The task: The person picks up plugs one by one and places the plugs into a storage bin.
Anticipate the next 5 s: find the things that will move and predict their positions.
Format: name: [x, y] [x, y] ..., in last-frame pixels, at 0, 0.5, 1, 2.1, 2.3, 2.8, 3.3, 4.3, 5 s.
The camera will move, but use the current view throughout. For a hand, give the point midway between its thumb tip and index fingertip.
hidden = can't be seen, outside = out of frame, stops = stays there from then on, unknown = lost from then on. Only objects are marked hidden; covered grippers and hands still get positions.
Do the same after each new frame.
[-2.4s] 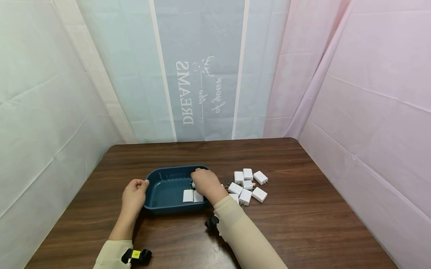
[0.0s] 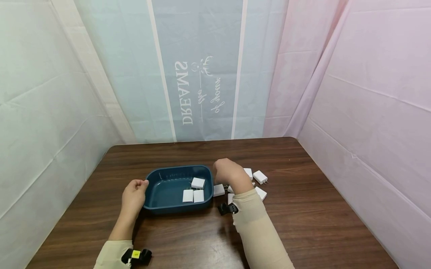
white plug: [219, 190] [219, 191] [219, 192] [217, 185] [218, 183] [219, 177] [212, 173] [195, 175] [185, 178]
right hand: [218, 181] [220, 192] [220, 196] [220, 187] [222, 186] [224, 179] [215, 174] [197, 176] [187, 179]

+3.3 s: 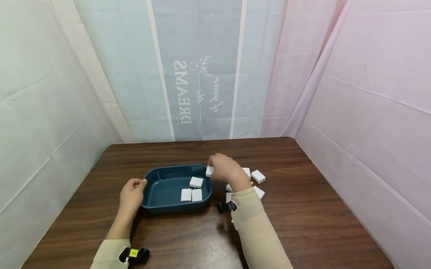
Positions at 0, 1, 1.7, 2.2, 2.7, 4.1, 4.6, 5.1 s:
white plug: [211, 172] [193, 174] [183, 177] [179, 179] [177, 182] stops
right hand: [214, 173] [195, 175] [186, 178] [181, 181] stops

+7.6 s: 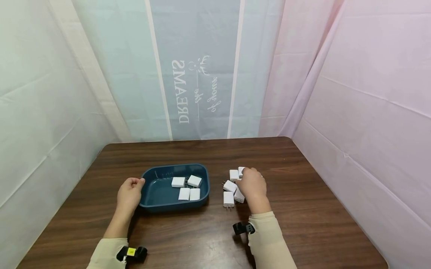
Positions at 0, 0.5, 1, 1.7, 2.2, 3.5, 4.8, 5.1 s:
white plug: [242, 182] [242, 182] [242, 182] [240, 180] hidden [231, 179] [211, 175] [206, 177]
right hand: [244, 179] [249, 181] [247, 181] [244, 182] [245, 181] [235, 174] [212, 173] [207, 174]

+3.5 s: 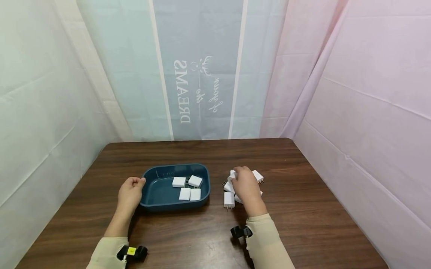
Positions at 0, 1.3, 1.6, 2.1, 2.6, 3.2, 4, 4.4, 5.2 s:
white plug: [232, 179] [211, 176] [207, 177] [198, 181] [191, 185] [180, 191] [174, 193] [175, 193] [177, 193]
right hand: [236, 175] [213, 173] [208, 175] [199, 179] [191, 182] [179, 189] [173, 191] [174, 192] [177, 192]

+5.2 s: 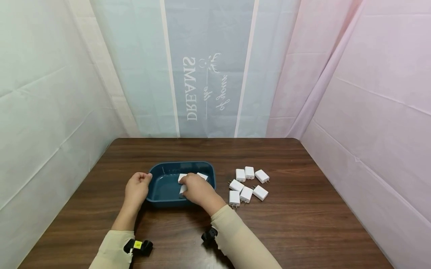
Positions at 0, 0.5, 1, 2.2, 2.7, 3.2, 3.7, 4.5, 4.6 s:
right hand: [183, 189] [182, 190] [182, 190] [183, 186] [189, 184] [196, 183] [208, 180] [228, 182] [230, 182]

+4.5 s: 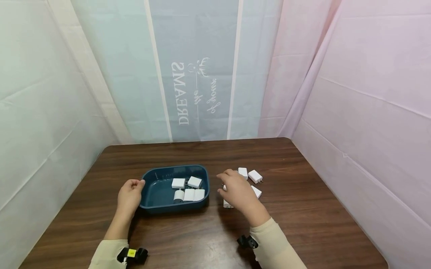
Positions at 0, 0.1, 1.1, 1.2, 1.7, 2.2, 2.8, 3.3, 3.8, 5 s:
white plug: [239, 195] [239, 195] [239, 195] [239, 195] [239, 195] [239, 195] [239, 193] [238, 192] [239, 190] [228, 183]
right hand: [221, 184] [223, 184] [239, 189] [240, 189] [241, 192] [241, 195] [241, 196] [241, 193] [241, 191] [230, 183]

